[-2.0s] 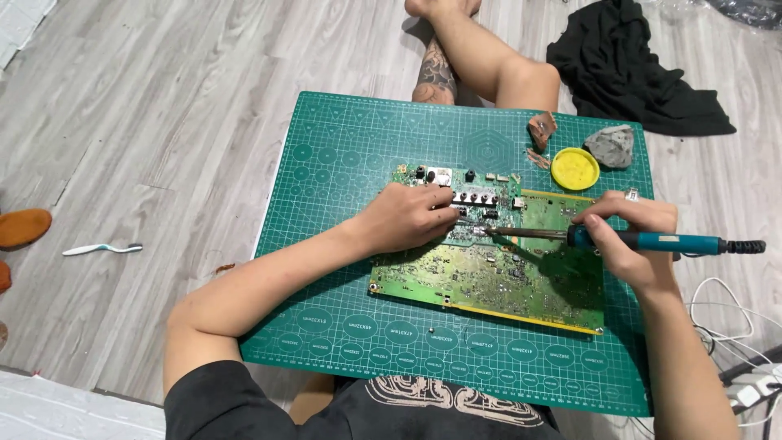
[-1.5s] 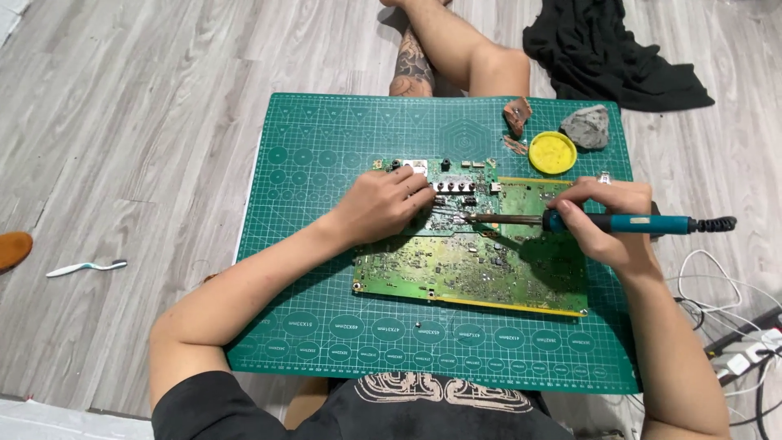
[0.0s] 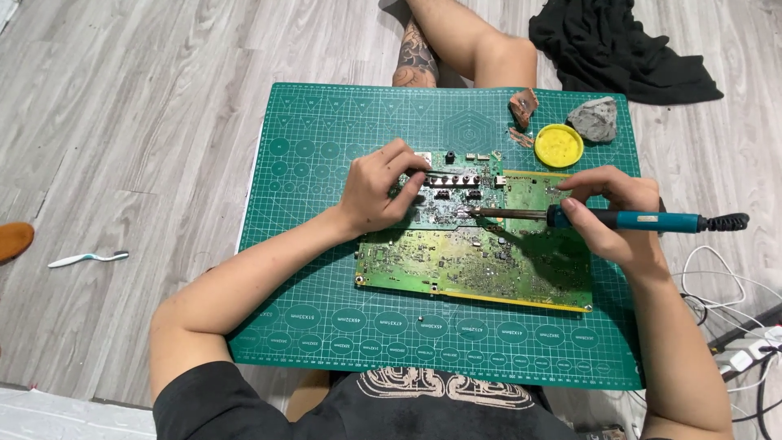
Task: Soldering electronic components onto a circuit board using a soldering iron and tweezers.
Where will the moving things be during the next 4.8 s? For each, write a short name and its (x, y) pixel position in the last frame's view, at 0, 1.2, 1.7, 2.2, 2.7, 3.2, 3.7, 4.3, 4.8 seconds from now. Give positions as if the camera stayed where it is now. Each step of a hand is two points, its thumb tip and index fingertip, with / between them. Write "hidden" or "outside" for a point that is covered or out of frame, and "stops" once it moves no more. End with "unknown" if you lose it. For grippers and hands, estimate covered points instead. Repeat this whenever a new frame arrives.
teal soldering iron: (604, 219) (605, 218) (605, 217) (605, 221) (603, 222) (616, 218) (614, 216) (607, 213) (607, 192)
metal tweezers: (428, 172) (434, 193) (437, 194) (435, 198) (435, 198) (436, 198) (431, 196) (428, 198) (425, 194)
left hand: (422, 173)/(425, 171) (427, 196)/(431, 195) (429, 195)/(432, 192) (432, 197)/(431, 193) (431, 196)/(429, 194) (432, 197)/(428, 195) (426, 200)/(425, 196) (427, 199)/(430, 201) (421, 198)/(429, 188)
right hand: (566, 206)/(566, 187) (566, 206)/(562, 189) (566, 204)/(564, 190) (568, 209)/(566, 195) (567, 212)/(559, 194) (578, 207)/(565, 196) (579, 208)/(561, 200) (572, 195)/(552, 190) (563, 182)/(577, 184)

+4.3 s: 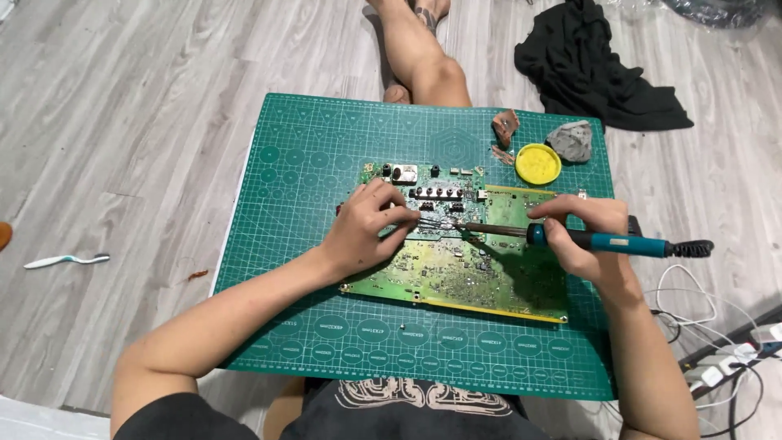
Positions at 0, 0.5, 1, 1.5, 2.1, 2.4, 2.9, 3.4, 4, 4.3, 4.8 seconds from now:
teal soldering iron: (582, 240) (582, 219) (583, 209) (578, 213) (579, 215) (579, 216) (578, 215) (580, 214) (583, 214) (587, 217) (587, 220)
right hand: (549, 220)/(531, 215) (542, 208)/(554, 210) (551, 193)/(555, 201) (544, 199)/(549, 205) (545, 202)/(552, 208) (544, 203)/(552, 209) (544, 203)/(552, 210) (552, 199)/(558, 208) (559, 197)/(568, 206) (565, 198)/(573, 209) (577, 197)/(572, 208)

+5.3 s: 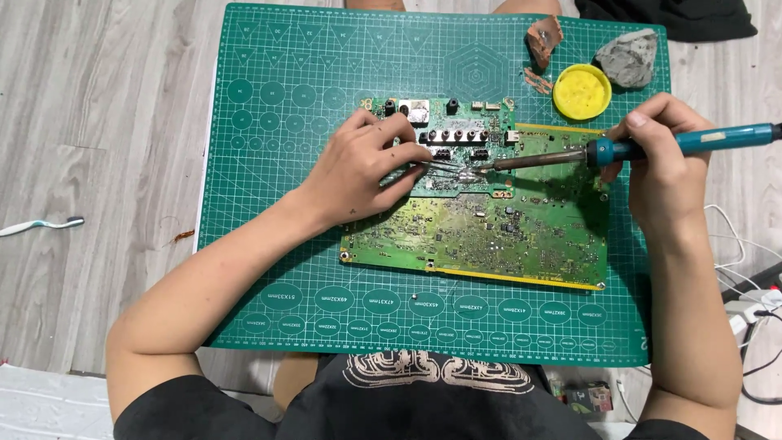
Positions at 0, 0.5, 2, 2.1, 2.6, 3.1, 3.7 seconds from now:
teal soldering iron: (635, 149) (675, 86) (764, 82) outside outside outside (652, 80)
round yellow lid: (582, 92) (582, 92) (582, 92) (582, 92) (607, 85) (612, 70) (418, 34)
left hand: (419, 165)/(426, 158) (425, 175)/(432, 168) (478, 132)/(516, 110) (527, 104)/(551, 83) (603, 90)/(609, 13) (599, 80)/(606, 31) (419, 54)/outside
right hand: (638, 119)/(632, 130) (729, 74)/(683, 80) outside/(781, 56) outside outside outside (689, 80)/(666, 81)

